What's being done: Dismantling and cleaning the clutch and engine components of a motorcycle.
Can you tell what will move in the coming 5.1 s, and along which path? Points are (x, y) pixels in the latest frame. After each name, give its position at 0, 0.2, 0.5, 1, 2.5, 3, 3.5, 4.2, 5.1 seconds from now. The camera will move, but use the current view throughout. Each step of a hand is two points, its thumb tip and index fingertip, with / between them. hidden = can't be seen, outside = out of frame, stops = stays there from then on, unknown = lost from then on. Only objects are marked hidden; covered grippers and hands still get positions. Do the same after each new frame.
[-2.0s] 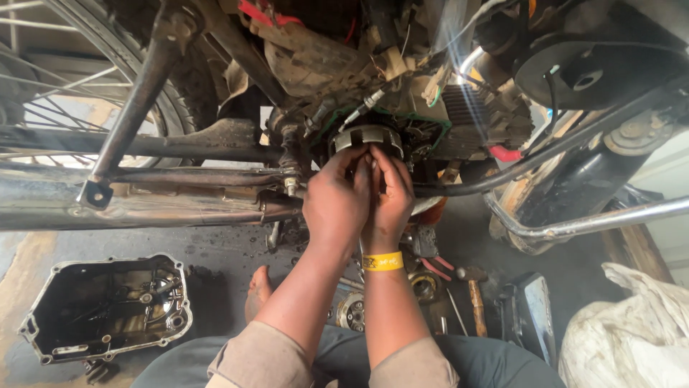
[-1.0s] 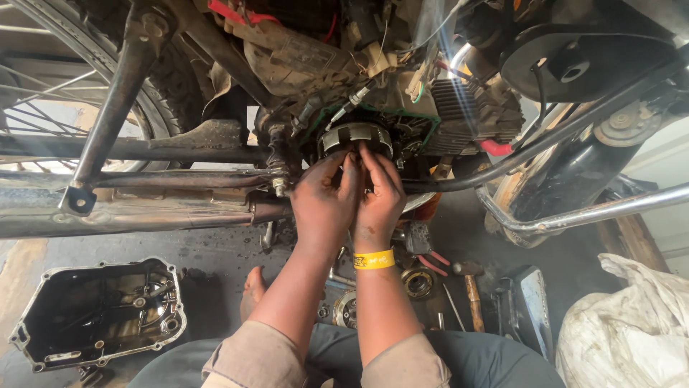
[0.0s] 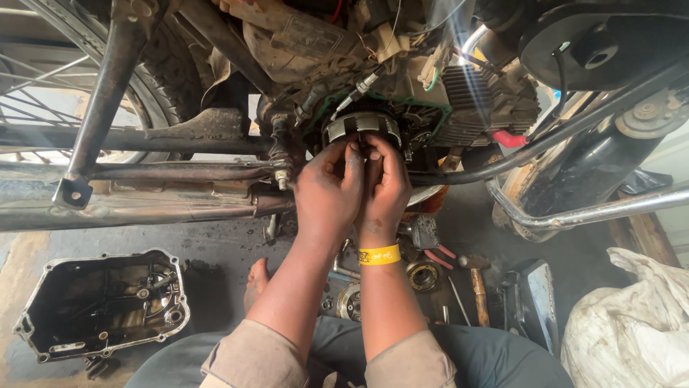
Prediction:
left hand: (355, 147)/(353, 142) (355, 151)/(351, 138) (355, 151)/(350, 137) (356, 154)/(352, 136) (355, 177)/(362, 142) (306, 251)/(300, 218) outside/(235, 379) outside/(221, 382) (382, 283)/(381, 279)
right hand: (373, 151)/(370, 136) (375, 151)/(371, 137) (376, 153)/(372, 133) (376, 151)/(376, 132) (392, 164)/(390, 140) (337, 309)/(337, 307) (330, 245)/(328, 240) (310, 292)/(317, 287) (402, 285)/(407, 274)

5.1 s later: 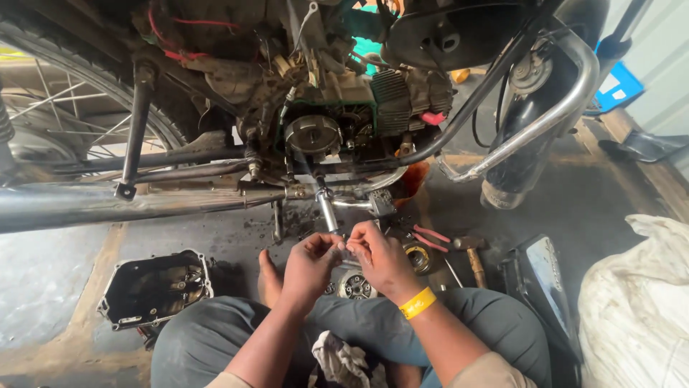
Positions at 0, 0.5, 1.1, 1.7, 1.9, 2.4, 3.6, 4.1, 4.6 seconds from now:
small metal retaining ring: (342, 245) (331, 156) (327, 153) stops
left hand: (341, 247)/(343, 246) (327, 159)/(327, 159) (319, 159)/(317, 151) (317, 161)/(321, 148) (317, 162)/(322, 149) (310, 161)/(318, 147) stops
right hand: (351, 243)/(356, 235) (335, 165)/(336, 158) (330, 154)/(330, 150) (329, 152)/(327, 149) (330, 153)/(328, 149) (329, 153)/(330, 147) stops

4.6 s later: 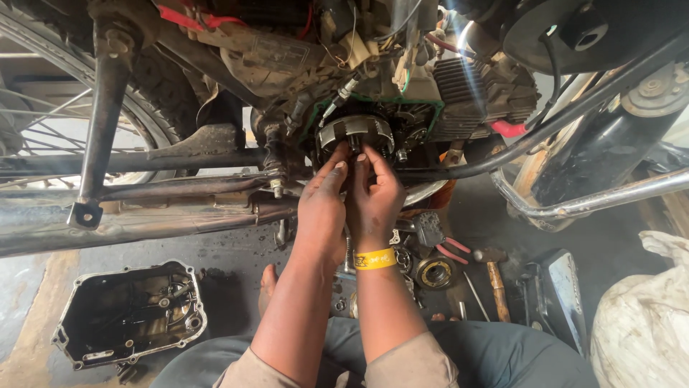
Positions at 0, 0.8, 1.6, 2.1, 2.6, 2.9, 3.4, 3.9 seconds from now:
left hand: (340, 167)/(347, 146) (339, 171)/(351, 148) (347, 172)/(350, 148) (352, 168)/(356, 145) (351, 170)/(348, 145) (351, 171)/(347, 143) (351, 166)/(347, 142) (334, 137)/(335, 136)
right hand: (359, 158)/(362, 145) (362, 156)/(357, 145) (363, 156)/(366, 141) (365, 157)/(362, 147) (362, 154)/(360, 142) (361, 154)/(358, 143) (365, 154)/(360, 143) (426, 378)/(417, 370)

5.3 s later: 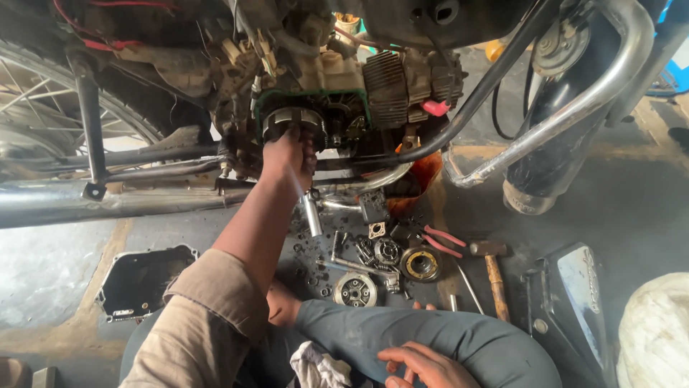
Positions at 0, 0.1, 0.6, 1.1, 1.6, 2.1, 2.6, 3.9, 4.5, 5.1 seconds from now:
left hand: (294, 127)/(304, 138) (299, 128)/(304, 138) (295, 129)/(296, 140) (299, 146)/(291, 137) (302, 156)/(294, 143) (297, 160)/(292, 143) (299, 164)/(293, 143) (296, 155)/(286, 146) (294, 152)/(292, 151) (300, 155)/(298, 156)
right hand: (391, 381)/(385, 359) (390, 386)/(382, 358) (393, 372)/(386, 347) (397, 348)/(390, 328) (374, 330)/(375, 313) (340, 307)/(344, 309) (316, 256)/(316, 252) (313, 268)/(317, 259) (313, 271)/(315, 262) (353, 316)/(350, 295)

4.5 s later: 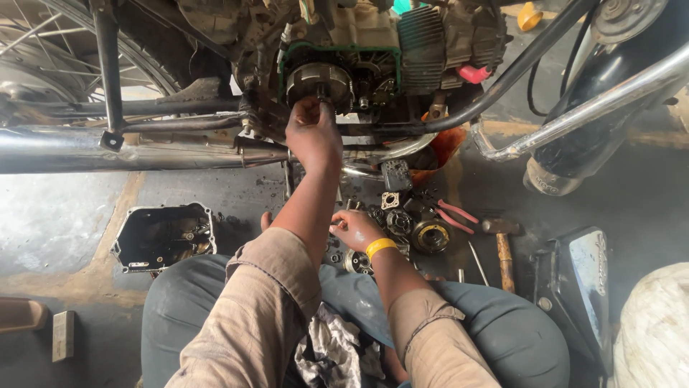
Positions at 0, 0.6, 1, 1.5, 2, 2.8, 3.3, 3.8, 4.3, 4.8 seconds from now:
small metal retaining ring: (321, 98) (328, 99) (300, 166) (272, 182) (259, 180) (283, 185) (334, 202) (349, 124) (342, 98) (342, 96)
left hand: (324, 101)/(322, 100) (332, 103)/(329, 105) (305, 168)/(305, 172) (272, 183)/(277, 186) (256, 178)/(263, 180) (283, 184)/(290, 188) (339, 203)/(340, 201) (347, 125)/(349, 129) (339, 116)/(331, 93) (337, 115)/(335, 96)
right hand: (331, 229)/(333, 221) (371, 274)/(369, 255) (349, 247)/(349, 239) (342, 244)/(348, 240) (341, 236)/(343, 228) (334, 301)/(335, 302) (340, 213)/(340, 198) (354, 124)/(352, 123) (351, 98)/(356, 95) (349, 101)/(352, 92)

